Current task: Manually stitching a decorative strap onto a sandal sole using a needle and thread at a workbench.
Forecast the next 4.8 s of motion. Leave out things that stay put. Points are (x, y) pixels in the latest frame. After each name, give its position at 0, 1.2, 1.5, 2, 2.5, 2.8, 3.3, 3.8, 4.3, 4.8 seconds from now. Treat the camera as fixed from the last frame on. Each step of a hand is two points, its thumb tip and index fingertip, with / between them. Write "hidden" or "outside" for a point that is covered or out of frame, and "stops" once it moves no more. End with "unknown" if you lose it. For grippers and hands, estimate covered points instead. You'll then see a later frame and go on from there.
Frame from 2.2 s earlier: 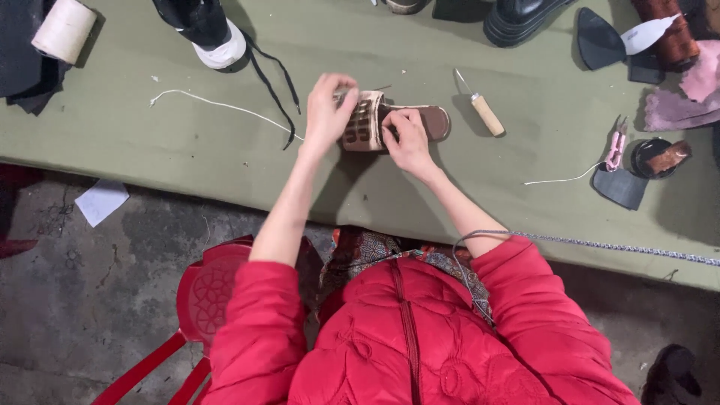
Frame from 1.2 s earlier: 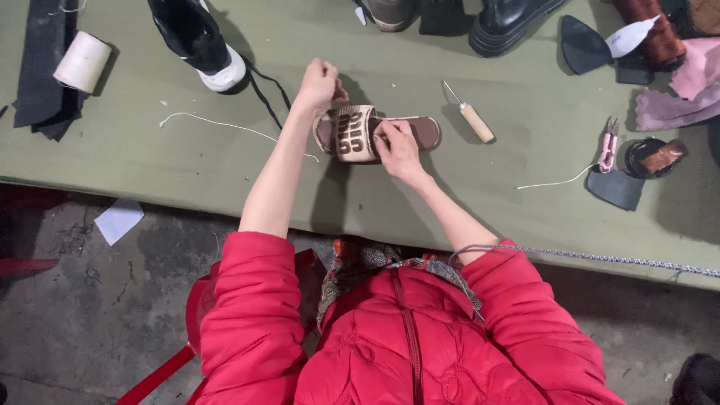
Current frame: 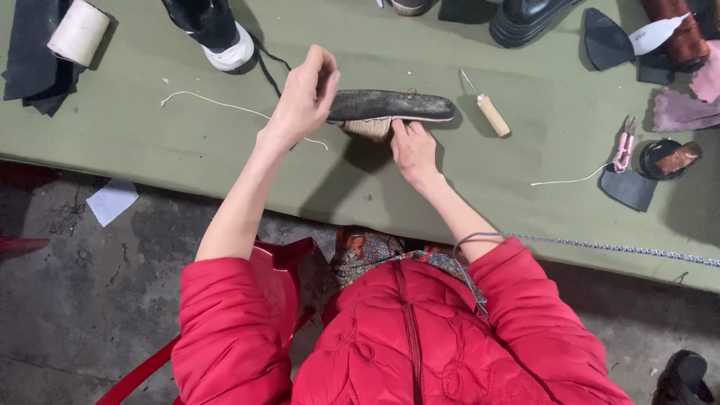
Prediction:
thin brown thread: hidden (361, 107) (358, 105) (365, 110) (368, 114) (368, 119) (369, 119) (367, 120) (372, 124) (370, 126)
left hand: (334, 74)/(328, 78) (336, 93)/(331, 95) (337, 107)/(329, 108) (356, 119)/(353, 117) (355, 123)/(355, 123) (353, 132)/(354, 128) (343, 132)/(353, 130) (345, 136)/(355, 140) (351, 135)/(355, 146) (349, 136)/(351, 152)
right hand: (400, 135)/(396, 125) (388, 121)/(385, 117) (388, 123)/(384, 114) (387, 132)/(375, 121) (397, 129)/(388, 132) (399, 132)/(390, 134) (402, 131)/(392, 135) (403, 130)/(392, 133) (402, 128)/(392, 128) (403, 126)/(392, 127)

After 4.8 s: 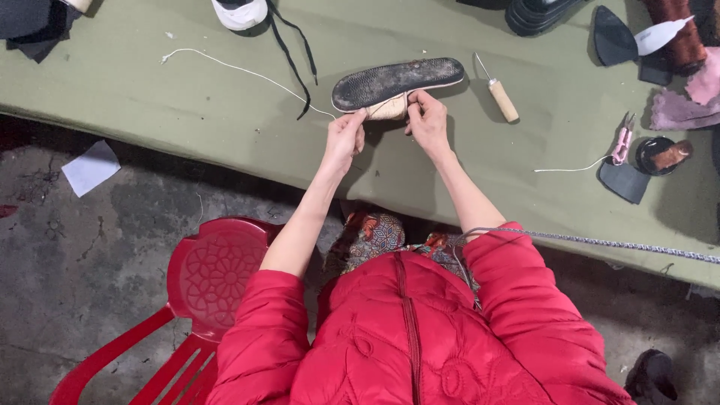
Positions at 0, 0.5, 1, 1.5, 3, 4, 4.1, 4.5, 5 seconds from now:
thin brown thread: (385, 102) (393, 104) hidden hidden (381, 31) stops
left hand: (363, 111)/(363, 127) (375, 111)/(368, 126) (387, 118)/(388, 107) (382, 117)/(373, 137) (370, 68)/(368, 60) (368, 57)/(372, 62) (368, 58)/(372, 63) (360, 48)/(335, 66) (352, 64)/(351, 72)
right hand: (416, 106)/(405, 106) (412, 101)/(405, 108) (400, 110)/(402, 115) (401, 110)/(403, 116) (401, 101)/(394, 73) (398, 115)/(396, 113) (400, 114)/(396, 110) (401, 113)/(390, 87) (397, 86)/(399, 70)

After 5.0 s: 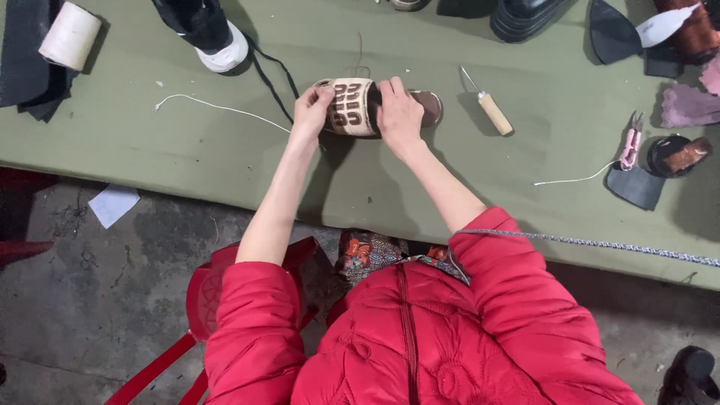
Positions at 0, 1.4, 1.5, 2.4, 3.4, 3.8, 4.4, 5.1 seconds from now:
brown slide sandal with beige strap: (369, 108) (370, 101) (376, 108) (384, 133) (384, 132) (393, 118) (385, 119) (385, 116)
thin brown thread: (360, 56) (363, 63) (364, 63) (364, 78) (360, 77) (372, 70) (328, 119) (367, 127)
left hand: (333, 90)/(333, 97) (324, 82)/(335, 81) (334, 87)/(346, 87) (365, 104)/(353, 121) (345, 82)/(346, 79) (366, 59)/(368, 50) (308, 101)/(306, 95) (347, 112)/(347, 118)
right hand: (380, 106)/(380, 91) (378, 109)/(382, 106) (389, 115)/(392, 111) (405, 163)/(396, 138) (404, 157)/(395, 144) (404, 142)/(407, 137) (396, 150)/(404, 148) (398, 145)/(410, 146)

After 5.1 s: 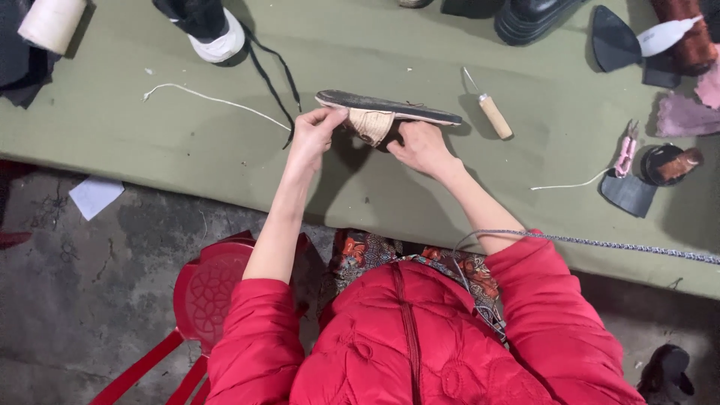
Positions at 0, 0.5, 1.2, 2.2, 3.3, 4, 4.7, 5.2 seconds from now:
wooden-handled awl: (489, 109) (489, 109) (500, 114) (411, 144) (402, 151) (391, 137) stops
thin brown thread: (366, 127) (371, 120) (383, 124) (386, 125) (379, 130) (370, 120) (359, 118) (365, 111)
left hand: (346, 111)/(345, 117) (354, 100)/(347, 115) (365, 105)/(357, 125) (367, 116)/(357, 129) (363, 120)/(355, 126) (350, 103)/(349, 115) (341, 102)/(312, 102) (352, 103)/(355, 92)
right hand: (395, 145)/(407, 146) (439, 142)/(442, 143) (508, 137)/(514, 121) (412, 155)/(416, 153) (403, 160)/(409, 151) (394, 149)/(398, 143) (392, 148)/(396, 143) (400, 148)/(398, 140)

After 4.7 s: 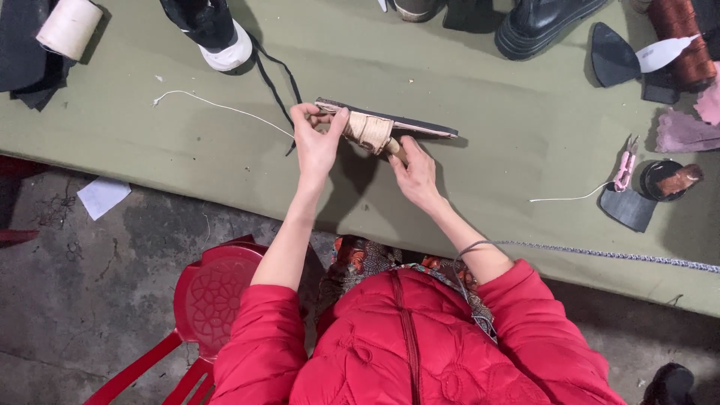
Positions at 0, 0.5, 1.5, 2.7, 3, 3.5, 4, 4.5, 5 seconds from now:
wooden-handled awl: (393, 146) (397, 146) (391, 141) (391, 131) (392, 128) (390, 127) (389, 126) (390, 130) (393, 153)
left hand: (345, 112)/(317, 111) (356, 114)/(359, 103) (349, 104)/(352, 95) (361, 103)/(361, 97) (360, 103)/(361, 97) (360, 105)/(361, 99) (359, 103)/(361, 97) (358, 100)/(358, 93) (354, 130)/(357, 127)
right hand: (394, 157)/(399, 153) (402, 158)/(401, 150) (383, 153)/(379, 124) (389, 133)/(389, 123) (392, 124)/(386, 123) (384, 126)/(387, 118) (389, 136)/(390, 126) (388, 129)/(388, 123) (391, 152)/(396, 144)

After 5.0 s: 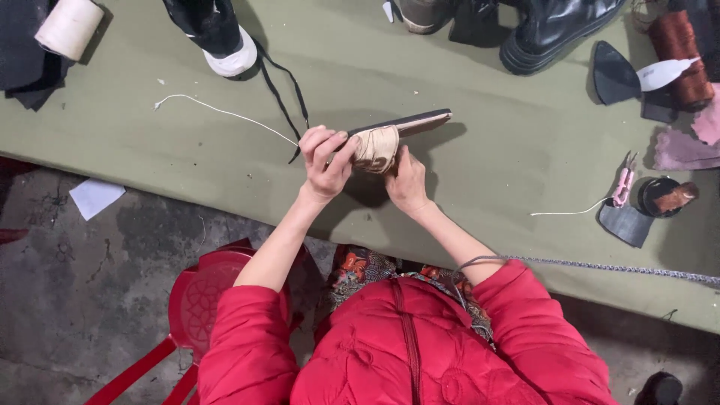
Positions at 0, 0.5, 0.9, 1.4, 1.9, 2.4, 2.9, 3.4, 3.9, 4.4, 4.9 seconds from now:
brown slide sandal with beige strap: (382, 137) (397, 154) (390, 153) (395, 153) (381, 141) (377, 142) (381, 139) (386, 136) (385, 138) (382, 139) (386, 132)
wooden-handled awl: (393, 164) hidden hidden hidden (387, 159) (389, 160) (391, 159) (390, 154) (388, 154) (385, 154) (388, 148)
thin brown thread: (372, 149) (379, 159) (363, 158) (370, 163) (355, 149) (356, 147) (358, 145) (365, 141) (356, 142) (353, 139) (357, 127)
left hand: (356, 144)/(359, 141) (363, 151)/(367, 149) (342, 150)/(345, 148) (348, 152)/(346, 147) (341, 140)/(338, 136) (336, 136)/(306, 137) (338, 137)/(305, 125) (354, 129)/(340, 122) (348, 129)/(333, 124) (344, 128)/(335, 123) (349, 117)/(341, 109)
right hand: (390, 163)/(396, 155) (395, 167)/(399, 168) (395, 169)/(395, 165) (395, 170)/(399, 173) (387, 163)/(389, 155) (389, 161)/(390, 156) (388, 159)/(390, 156) (388, 157)/(393, 157) (384, 160)/(392, 156) (382, 162)/(391, 160) (385, 158)/(390, 154)

